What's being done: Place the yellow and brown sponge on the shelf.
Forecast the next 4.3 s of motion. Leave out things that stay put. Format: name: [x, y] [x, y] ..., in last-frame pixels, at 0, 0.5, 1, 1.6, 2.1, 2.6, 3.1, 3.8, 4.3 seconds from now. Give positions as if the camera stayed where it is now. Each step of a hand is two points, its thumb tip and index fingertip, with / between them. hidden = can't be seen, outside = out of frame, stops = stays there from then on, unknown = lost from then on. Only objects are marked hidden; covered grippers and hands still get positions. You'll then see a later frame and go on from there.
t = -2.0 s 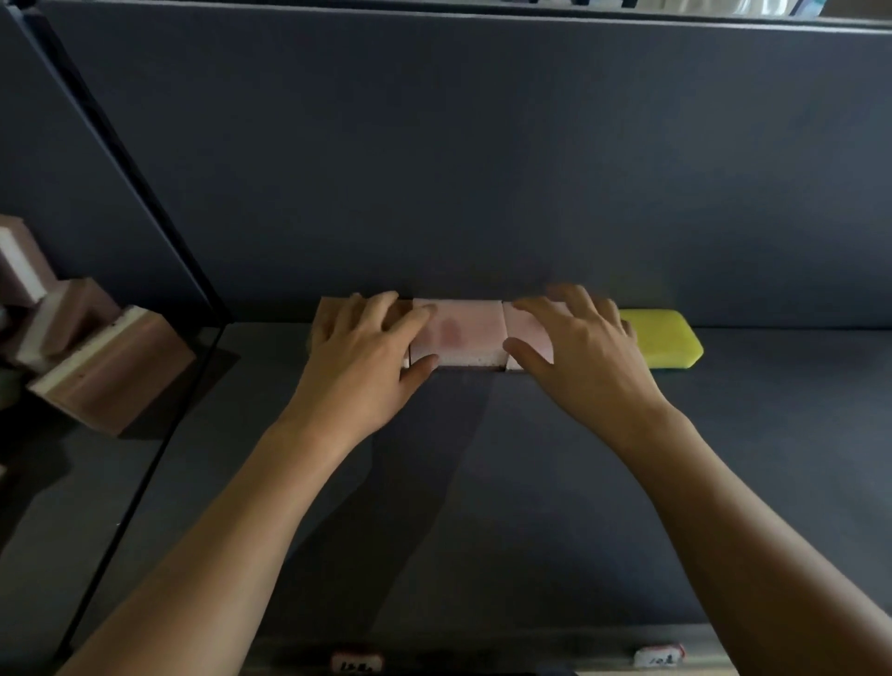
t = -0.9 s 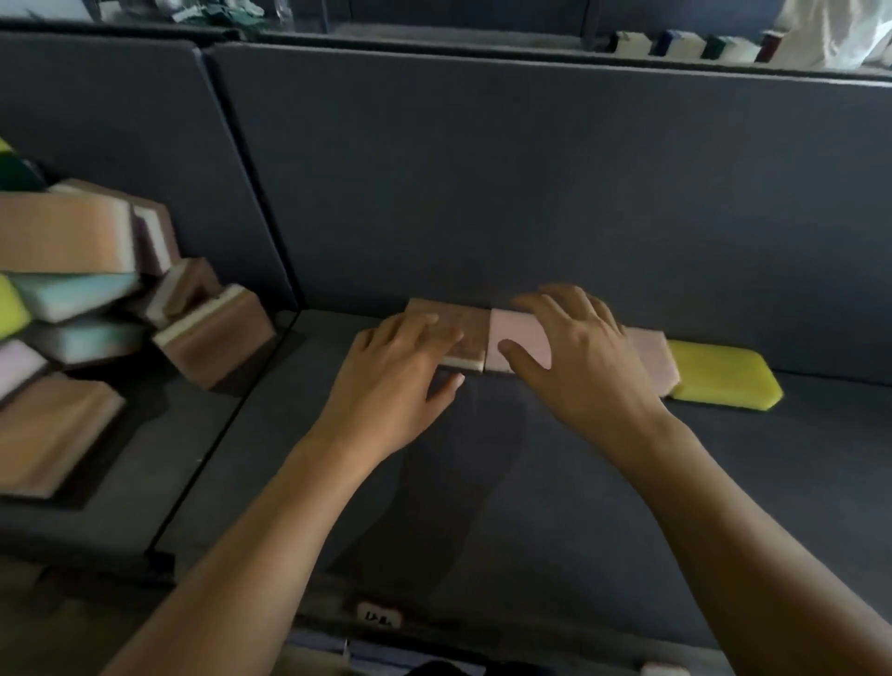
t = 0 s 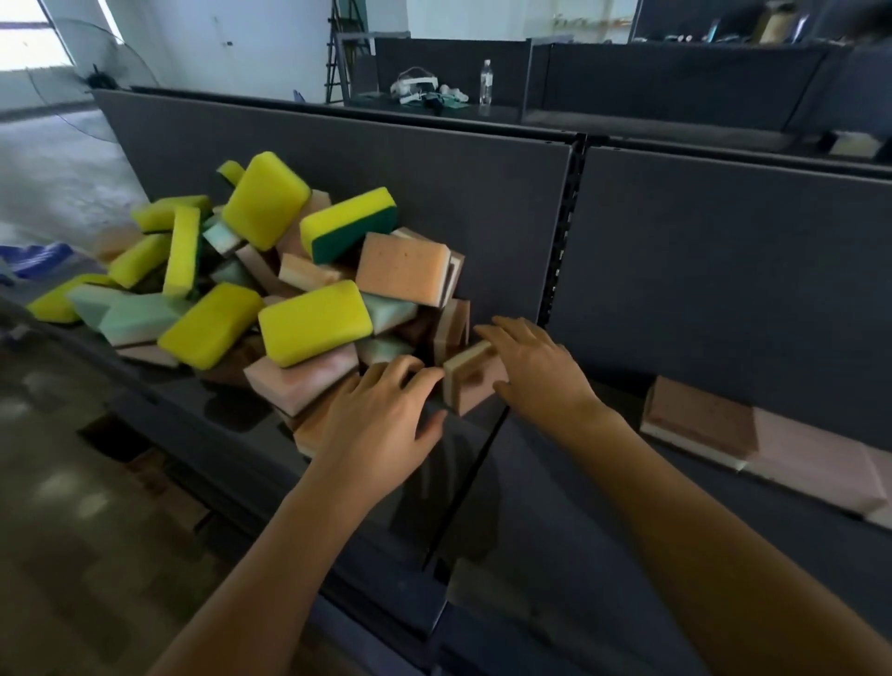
brown sponge with white layer: [474, 375] [451, 379] [495, 409] [772, 458] outside outside outside outside [733, 448]
yellow sponge: [315, 322] [332, 316] [335, 321] [599, 427] [872, 615] outside stops
left hand: [438, 414]/[434, 375] [349, 358]/[335, 298] [345, 353]/[333, 303] [617, 482]/[612, 423] outside/[887, 598] outside outside [889, 590]/outside [710, 493]/[717, 397]
right hand: [499, 377]/[479, 320] [458, 392]/[448, 340] [498, 434]/[492, 376] [792, 492]/[794, 425] outside outside outside outside [836, 454]/[811, 446]

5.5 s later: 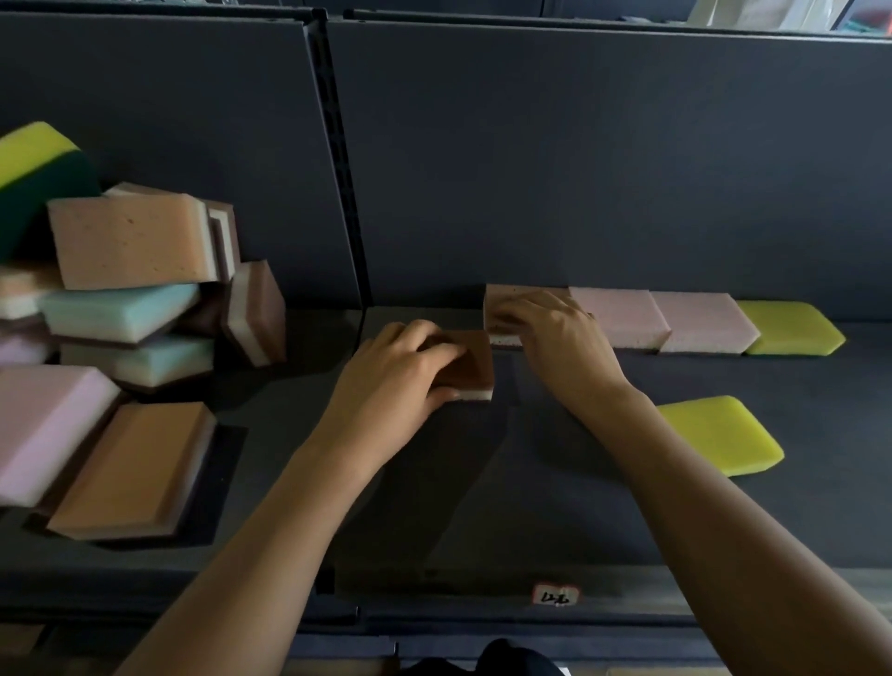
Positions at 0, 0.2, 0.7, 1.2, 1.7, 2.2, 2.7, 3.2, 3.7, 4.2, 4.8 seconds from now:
brown sponge with white layer: [449, 365] [431, 342] [445, 319] stops
yellow sponge: [718, 436] [718, 436] [718, 436] [718, 436] [718, 436] [718, 436] [718, 436] [718, 436] [718, 436] [704, 443] [775, 400]
left hand: [455, 388]/[465, 338] [438, 364]/[448, 319] [447, 332]/[468, 296] [448, 323]/[468, 285] [508, 343]/[515, 300] [537, 335]/[542, 301] [632, 338]/[641, 298] [629, 333]/[640, 302] [663, 392]/[649, 353] [649, 429]/[638, 385] [707, 371]/[702, 337]
right hand: [529, 335]/[497, 308] [536, 339]/[500, 306] [536, 337]/[496, 305] [535, 344]/[494, 305] [554, 339]/[548, 293] [580, 332]/[574, 287] [692, 345]/[682, 291] [690, 338]/[678, 291] [744, 402]/[725, 363] [711, 488]/[678, 404] [780, 440]/[765, 370]

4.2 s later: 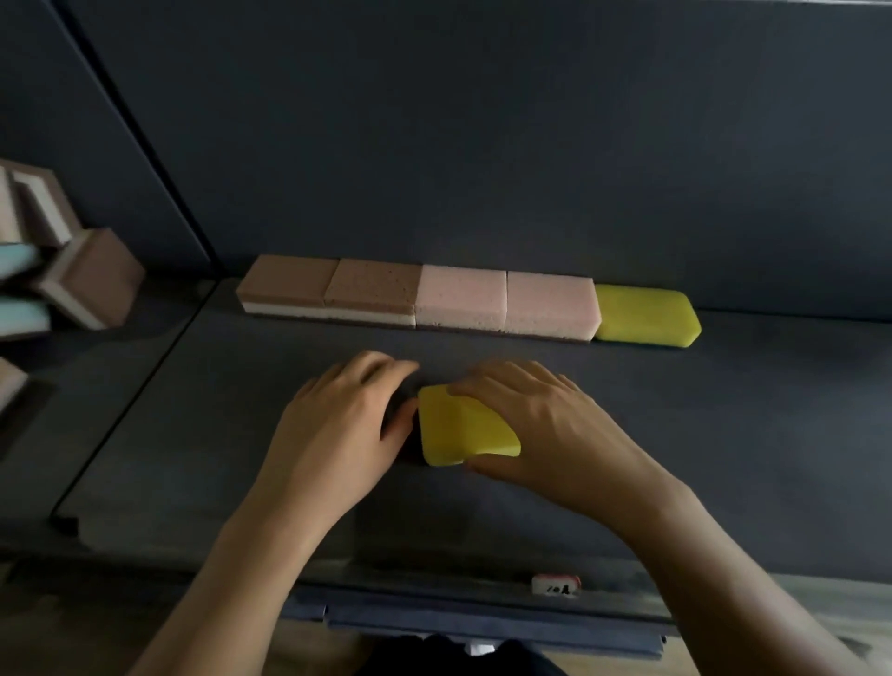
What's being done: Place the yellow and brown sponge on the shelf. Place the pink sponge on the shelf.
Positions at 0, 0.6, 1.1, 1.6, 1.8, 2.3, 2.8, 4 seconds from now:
yellow sponge: [474, 424] [564, 383] [757, 344] [787, 349] [789, 345] [759, 314] [754, 311] hidden
left hand: [411, 407]/[414, 363] [477, 351]/[485, 316] [642, 331]/[650, 302] [688, 341]/[708, 304] [680, 342]/[706, 311] [674, 344]/[705, 312] [676, 346]/[700, 308] outside
right hand: [460, 468]/[448, 383] [551, 425]/[545, 353] [729, 383]/[724, 317] [759, 381]/[750, 322] [758, 379]/[745, 320] [727, 342]/[711, 297] [722, 343]/[702, 303] [34, 491]/[3, 427]

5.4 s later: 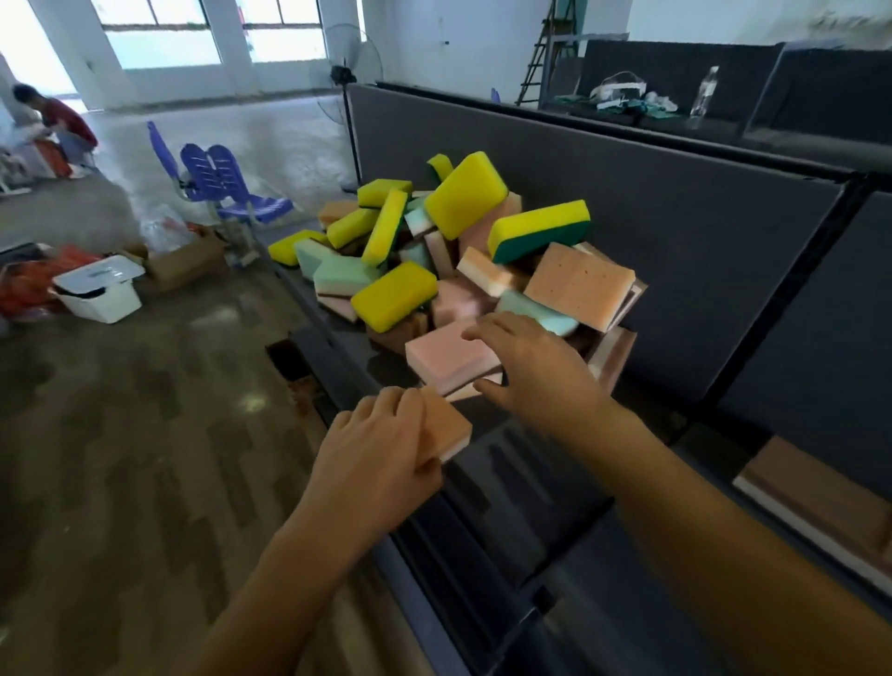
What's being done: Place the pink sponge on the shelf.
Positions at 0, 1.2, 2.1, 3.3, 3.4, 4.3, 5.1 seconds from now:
pink sponge: [454, 355] [701, 494] outside outside outside outside outside
orange sponge with white layer: [429, 428] [574, 490] outside outside stops
left hand: [450, 453]/[432, 396] [560, 531]/[575, 466] outside outside outside outside outside
right hand: [478, 383]/[467, 333] [651, 511]/[718, 445] outside outside outside outside outside

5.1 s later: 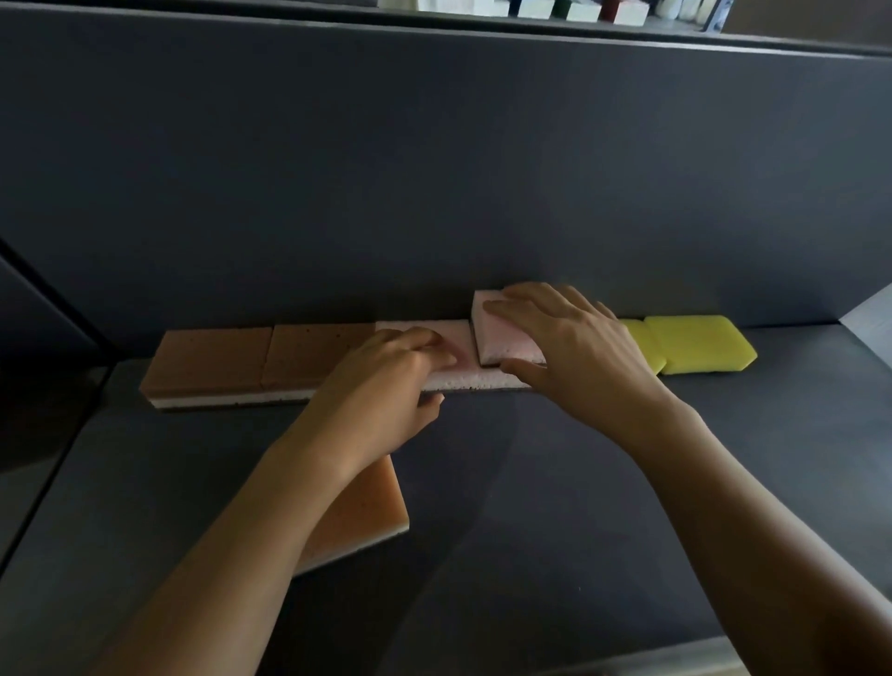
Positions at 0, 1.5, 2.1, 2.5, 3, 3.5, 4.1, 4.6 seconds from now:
orange sponge with white layer: [351, 512] [361, 487] [399, 388] [427, 350] [437, 334] [431, 325] stops
left hand: [443, 387]/[458, 348] [389, 534]/[377, 441] [420, 425]/[424, 345] [452, 381]/[457, 313] [453, 365]/[466, 300] [447, 364]/[462, 312] [438, 360]/[462, 322] [404, 389]/[391, 361]
right hand: [499, 363]/[490, 300] [417, 447]/[407, 390] [495, 376]/[489, 307] [511, 364]/[494, 309] [515, 362]/[497, 310] [508, 363]/[500, 315] [508, 367]/[497, 319] [441, 371]/[432, 339]

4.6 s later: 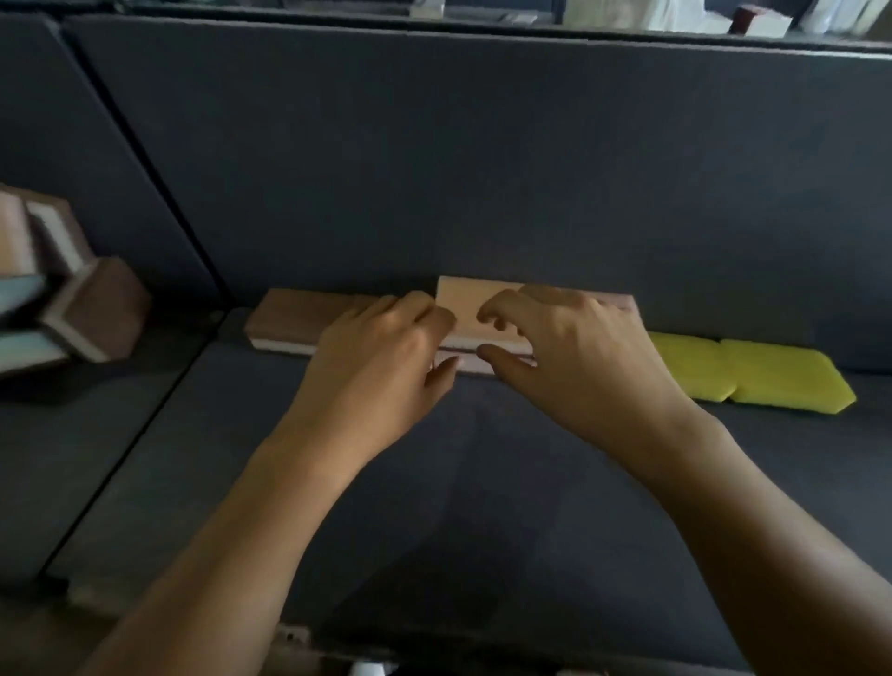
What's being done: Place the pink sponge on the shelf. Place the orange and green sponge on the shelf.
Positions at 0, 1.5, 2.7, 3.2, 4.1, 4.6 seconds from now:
orange sponge with white layer: hidden outside [287, 376] [426, 410] [370, 379] [351, 334]
yellow and dark green sponge: hidden outside [184, 403] [335, 456] [321, 464] [321, 464]
left hand: [452, 357]/[444, 332] outside [184, 453]/[177, 359] [319, 516]/[342, 426] [348, 422]/[354, 316] [346, 377]/[358, 302]
right hand: [486, 345]/[483, 316] outside [286, 429]/[283, 330] [418, 457]/[421, 363] [401, 423]/[399, 347] [440, 374]/[448, 295]

